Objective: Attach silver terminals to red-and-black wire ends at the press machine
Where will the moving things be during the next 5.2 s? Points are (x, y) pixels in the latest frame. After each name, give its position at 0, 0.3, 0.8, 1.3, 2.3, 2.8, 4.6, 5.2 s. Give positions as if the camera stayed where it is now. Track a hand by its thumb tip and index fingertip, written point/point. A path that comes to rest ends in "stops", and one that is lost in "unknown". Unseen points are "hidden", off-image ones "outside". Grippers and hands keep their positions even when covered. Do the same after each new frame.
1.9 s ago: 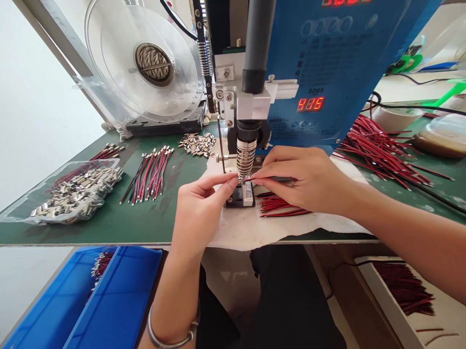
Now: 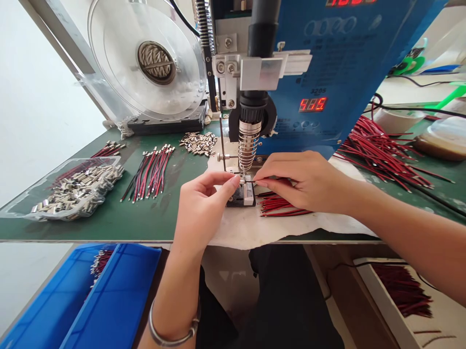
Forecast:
red-and-black wire: (281, 180) (282, 179) (281, 178) (282, 179) (281, 178) (281, 178) (163, 216) hidden
left hand: (244, 177)/(238, 183) (245, 177)/(239, 183) (222, 165)/(227, 193) (223, 167)/(217, 199) (224, 167)/(214, 199) (228, 167)/(214, 201) (160, 190)/(142, 221) (148, 167)/(136, 184)
right hand: (259, 180)/(253, 189) (260, 177)/(253, 187) (259, 178)/(253, 187) (260, 178)/(254, 187) (259, 179)/(253, 188) (260, 180)/(253, 188) (275, 177)/(275, 191) (268, 179)/(273, 196)

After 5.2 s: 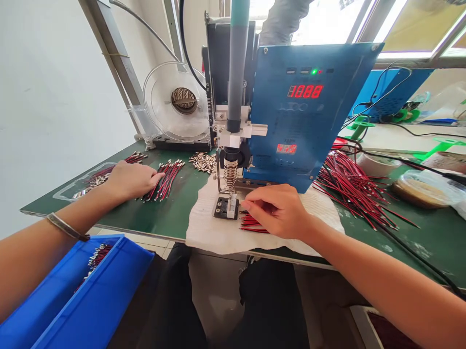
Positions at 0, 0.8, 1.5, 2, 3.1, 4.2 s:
silver terminal: hidden hidden (124, 168) (221, 189) (224, 189) (226, 194)
red-and-black wire: hidden hidden hidden (269, 221) (261, 191) (262, 195)
left hand: (162, 176)/(150, 188) (115, 187)/(113, 187) (126, 172)/(120, 171) (218, 188)/(211, 194) (226, 188)/(221, 191) (225, 191)/(223, 191)
right hand: (241, 199)/(247, 213) (241, 202)/(245, 215) (258, 211)/(257, 217) (256, 231)/(259, 234) (244, 204)/(258, 205) (242, 197)/(240, 206)

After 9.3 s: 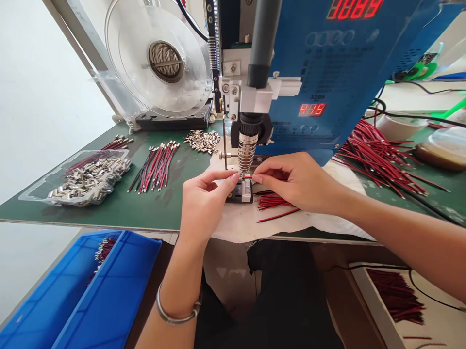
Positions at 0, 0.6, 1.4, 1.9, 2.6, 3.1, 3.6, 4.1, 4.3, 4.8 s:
left hand: (242, 174)/(239, 177) (242, 174)/(239, 177) (241, 174)/(239, 176) (239, 177)/(238, 177) (240, 173)/(237, 178) (233, 167)/(230, 176) (210, 182)/(209, 200) stops

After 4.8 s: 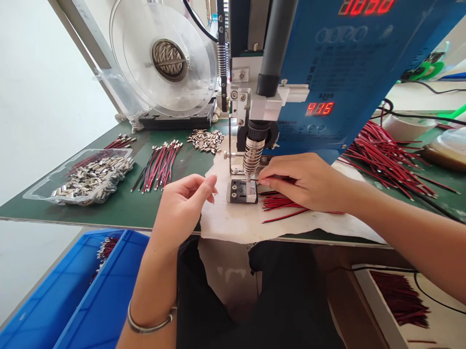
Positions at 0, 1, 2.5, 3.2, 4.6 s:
silver terminal: (242, 177) (242, 177) (254, 224) (246, 218) hidden
red-and-black wire: (284, 178) (283, 178) (296, 211) (290, 213) hidden
left hand: (216, 179)/(216, 197) (214, 180)/(215, 199) (292, 225)/(291, 260) (284, 223)/(288, 259) (111, 152)/(76, 158)
right hand: (263, 178)/(259, 190) (262, 179)/(258, 188) (277, 211)/(281, 223) (269, 220)/(276, 227) (275, 188)/(284, 193)

